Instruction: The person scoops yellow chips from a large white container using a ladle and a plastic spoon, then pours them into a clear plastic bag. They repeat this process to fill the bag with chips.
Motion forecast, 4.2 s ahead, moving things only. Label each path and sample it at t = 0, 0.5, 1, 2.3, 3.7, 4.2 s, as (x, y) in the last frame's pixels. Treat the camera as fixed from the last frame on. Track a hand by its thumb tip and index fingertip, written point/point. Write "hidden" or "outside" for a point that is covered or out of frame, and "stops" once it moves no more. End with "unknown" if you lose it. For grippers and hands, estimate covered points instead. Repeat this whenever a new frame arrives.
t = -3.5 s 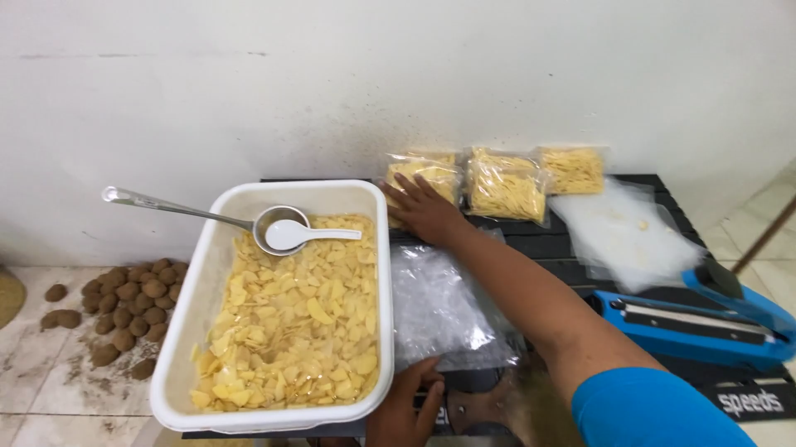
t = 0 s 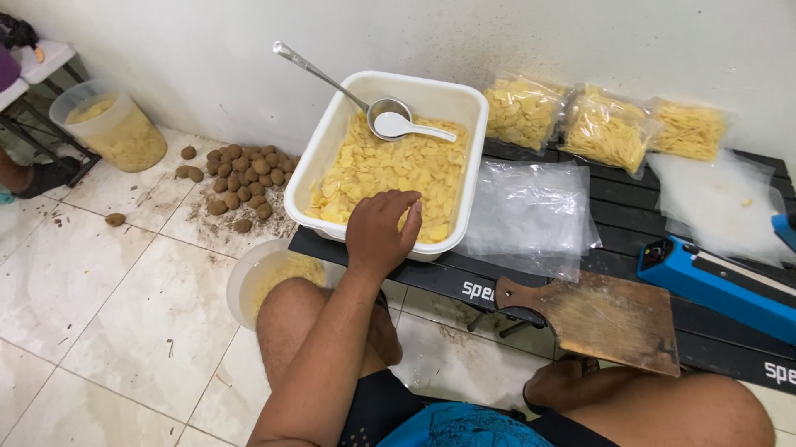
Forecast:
black smartphone: hidden hidden hidden outside (620, 431) hidden

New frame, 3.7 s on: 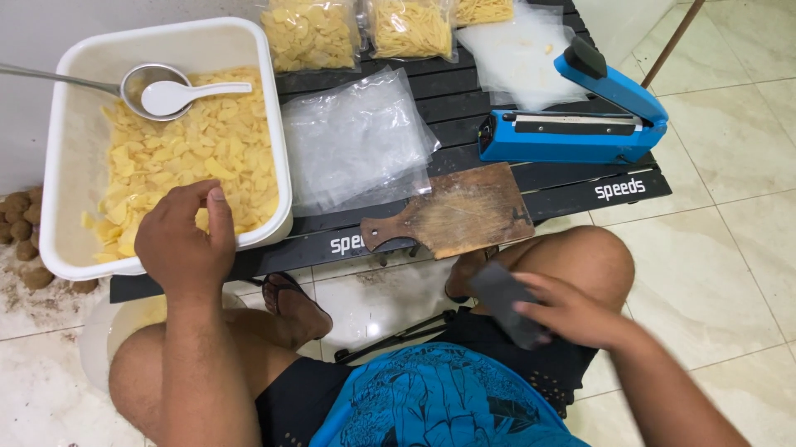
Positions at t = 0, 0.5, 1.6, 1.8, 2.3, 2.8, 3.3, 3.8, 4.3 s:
right hand: (519, 306)/(504, 281) (474, 261)/(483, 264) (461, 261)/(471, 255) (462, 266)/(472, 259) (452, 281)/(462, 271) (415, 282)/(431, 269) (405, 280)/(423, 264) (385, 305)/(378, 290) (345, 255)/(343, 259)

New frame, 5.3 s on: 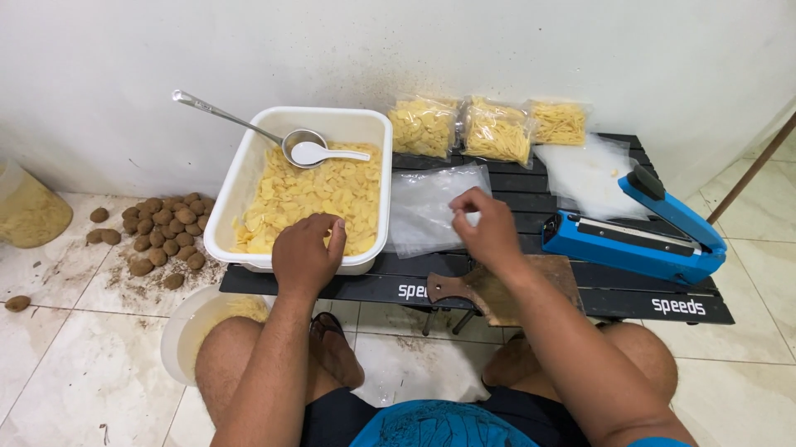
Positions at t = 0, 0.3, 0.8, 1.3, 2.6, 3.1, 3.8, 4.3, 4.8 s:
clear plastic bag: (437, 209) (440, 211) (467, 260) (445, 304) (430, 316) (428, 310) (434, 319) (440, 349) (417, 315)
left hand: (342, 222)/(338, 228) (350, 227)/(348, 210) (395, 258)/(395, 251) (402, 268)/(407, 262) (420, 283)/(419, 281) (425, 282)/(421, 282) (435, 299)/(438, 294) (425, 334)/(423, 335) (386, 302)/(384, 303)
right hand: (456, 216)/(453, 211) (492, 224)/(491, 223) (524, 245)/(533, 243) (499, 266)/(493, 250) (426, 287)/(427, 283) (429, 288)/(428, 283) (440, 293)/(447, 296) (436, 167)/(438, 172) (404, 224)/(413, 244)

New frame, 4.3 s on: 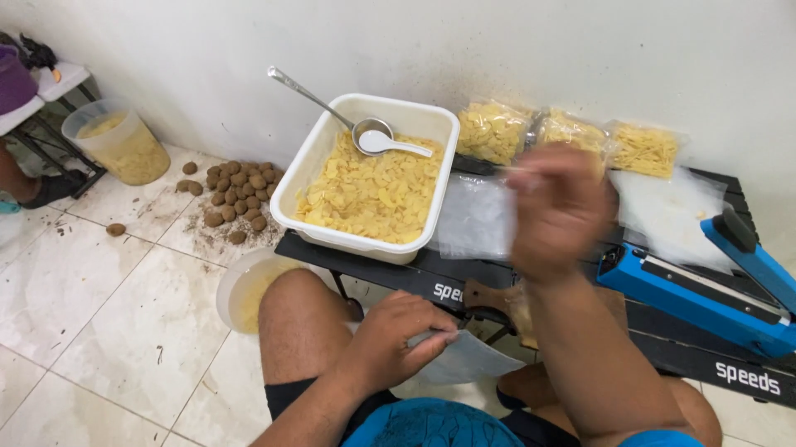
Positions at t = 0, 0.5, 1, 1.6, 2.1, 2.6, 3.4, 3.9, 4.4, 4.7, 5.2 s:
clear plastic bag: (466, 355) (451, 317) (469, 249) (502, 244) (483, 252) (491, 256) (501, 259) (522, 247) (541, 232) (563, 220) (537, 225)
left hand: (455, 336)/(453, 337) (422, 295)/(420, 296) (424, 229)/(405, 218) (472, 226)/(461, 213) (468, 231)/(459, 227) (480, 237)/(471, 234) (470, 252)/(471, 239) (476, 250)/(478, 241) (454, 226)/(454, 210) (482, 238)/(487, 238) (476, 235)/(457, 247)
right hand: (500, 169)/(501, 174) (455, 223)/(460, 245) (501, 235)/(505, 239) (518, 243)/(534, 194) (498, 252)/(490, 230) (511, 258)/(511, 249) (539, 252)/(545, 252) (521, 269)/(522, 273) (611, 230)/(601, 244) (636, 216)/(598, 201) (592, 248)/(567, 265)

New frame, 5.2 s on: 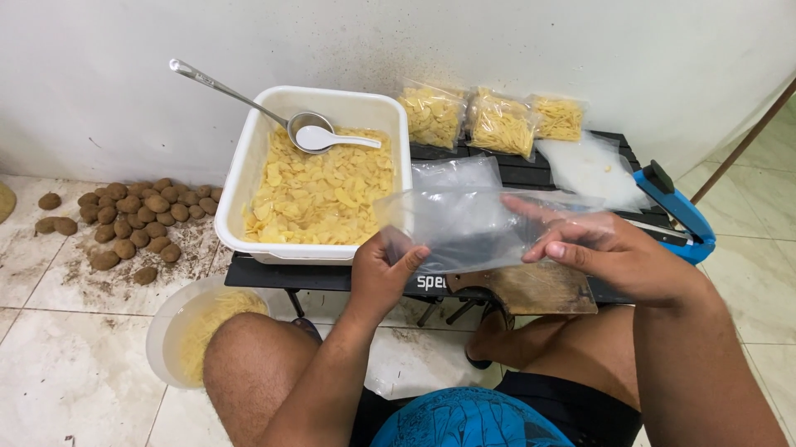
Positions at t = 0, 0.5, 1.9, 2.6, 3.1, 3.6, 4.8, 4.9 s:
clear plastic bag: (488, 228) (495, 215) (403, 257) (359, 261) (390, 254) (393, 264) stops
white plastic spoon: (333, 139) (333, 139) (333, 139) (333, 139) (333, 139) (333, 139) (315, 136) (325, 132)
left hand: (425, 247)/(407, 263) (421, 263)/(401, 212) (367, 272)/(369, 265) (315, 277)/(321, 270) (319, 276)/(324, 267) (321, 274)/(327, 268) stops
right hand: (549, 247)/(526, 266) (545, 244)/(529, 259) (418, 293)/(421, 294) (373, 311)/(366, 287) (398, 258)/(374, 223) (427, 184)/(422, 184) (343, 124)/(340, 129) (354, 116)/(347, 122)

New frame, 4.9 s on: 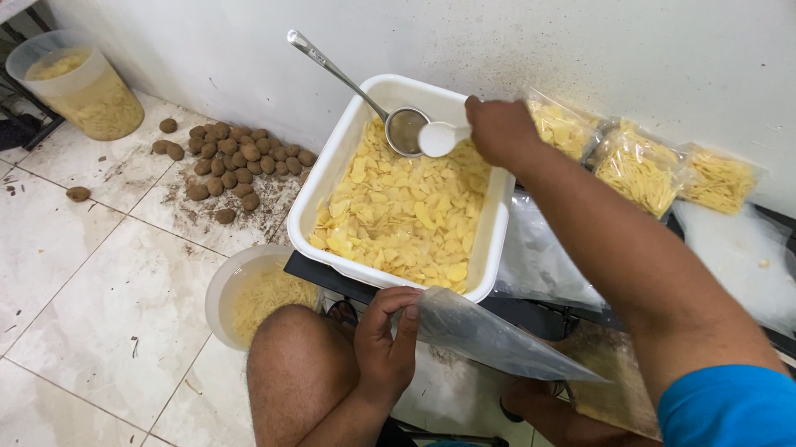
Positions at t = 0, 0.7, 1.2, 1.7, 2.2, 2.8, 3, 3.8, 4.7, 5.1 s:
clear plastic bag: (498, 337) (500, 340) (497, 340) (498, 341) (492, 338) (491, 338) (492, 337) (492, 337) (489, 323) (474, 316)
white plastic spoon: (451, 137) (441, 185) (418, 230) (420, 204) (418, 221) (409, 214) (408, 212) (409, 253) stops
left hand: (412, 307)/(420, 299) (412, 313)/(420, 305) (411, 312)/(419, 305) (411, 312)/(420, 307) (410, 310)/(417, 302) (409, 310)/(418, 304) (409, 310)/(418, 303) (409, 306)/(416, 302) (418, 307)/(412, 283) (414, 306)/(415, 304)
right hand: (489, 125)/(479, 129) (466, 171)/(457, 182) (427, 221)/(423, 226) (442, 191)/(432, 194) (435, 210)/(426, 216) (428, 203)/(419, 208) (428, 202)/(419, 207) (436, 246)/(429, 246) (434, 243)/(429, 242) (433, 239)/(427, 240)

